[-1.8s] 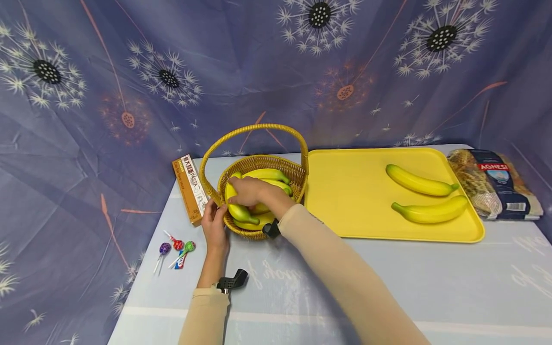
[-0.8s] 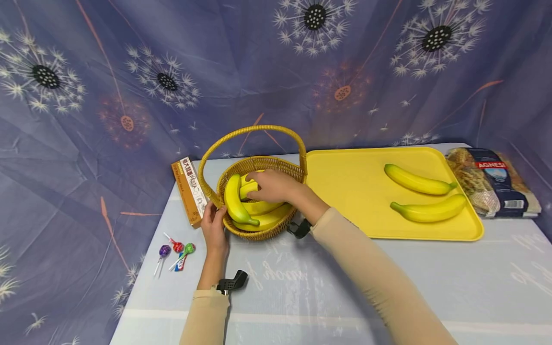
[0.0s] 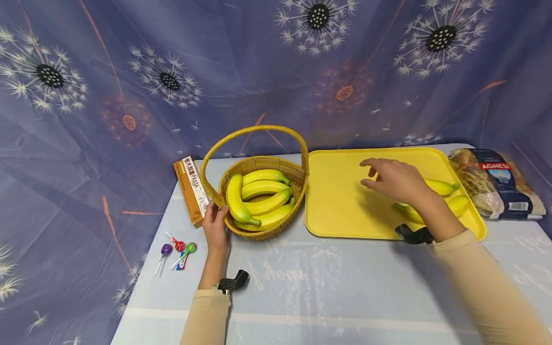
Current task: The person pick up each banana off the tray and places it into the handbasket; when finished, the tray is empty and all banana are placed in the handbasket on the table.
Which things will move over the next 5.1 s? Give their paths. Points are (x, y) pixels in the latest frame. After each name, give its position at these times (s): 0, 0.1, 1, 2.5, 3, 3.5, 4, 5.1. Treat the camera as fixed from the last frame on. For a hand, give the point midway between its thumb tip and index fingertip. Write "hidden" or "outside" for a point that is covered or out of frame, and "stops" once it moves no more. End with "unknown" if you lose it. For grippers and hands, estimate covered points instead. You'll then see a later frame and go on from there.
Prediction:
yellow banana: (425, 185) (424, 185) (416, 184) (347, 195) (318, 193) (293, 188) (275, 184) (255, 198)
right hand: (361, 176) (378, 176) (412, 181) (341, 188) (311, 183) (284, 174) (263, 168) (247, 181)

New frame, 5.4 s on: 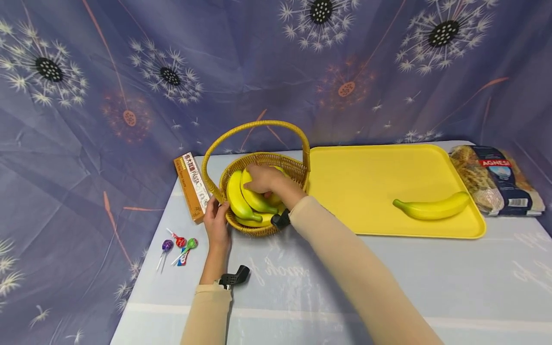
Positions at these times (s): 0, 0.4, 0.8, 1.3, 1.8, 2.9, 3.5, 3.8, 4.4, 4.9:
yellow banana: (432, 210) (432, 210) (432, 210) (432, 210) (432, 210) (433, 212) (426, 207) (429, 207) (415, 201) (399, 198)
right hand: (244, 175) (244, 176) (244, 178) (264, 176) (330, 186) (430, 215) (426, 209) (429, 200) (423, 193) (400, 188)

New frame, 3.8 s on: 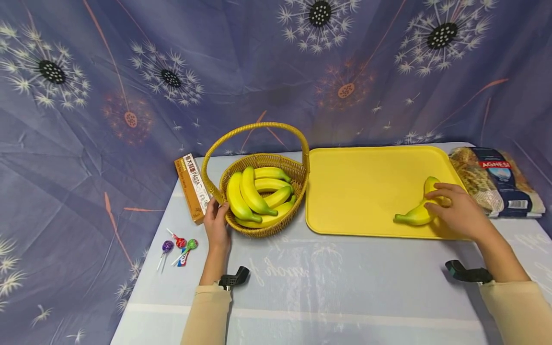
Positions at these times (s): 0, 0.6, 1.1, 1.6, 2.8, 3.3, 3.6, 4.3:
yellow banana: (428, 208) (414, 202) (397, 199) (388, 200) (340, 197) (311, 195) (300, 191) (274, 183)
right hand: (429, 201) (422, 194) (400, 189) (388, 189) (340, 196) (314, 196) (296, 184) (266, 171)

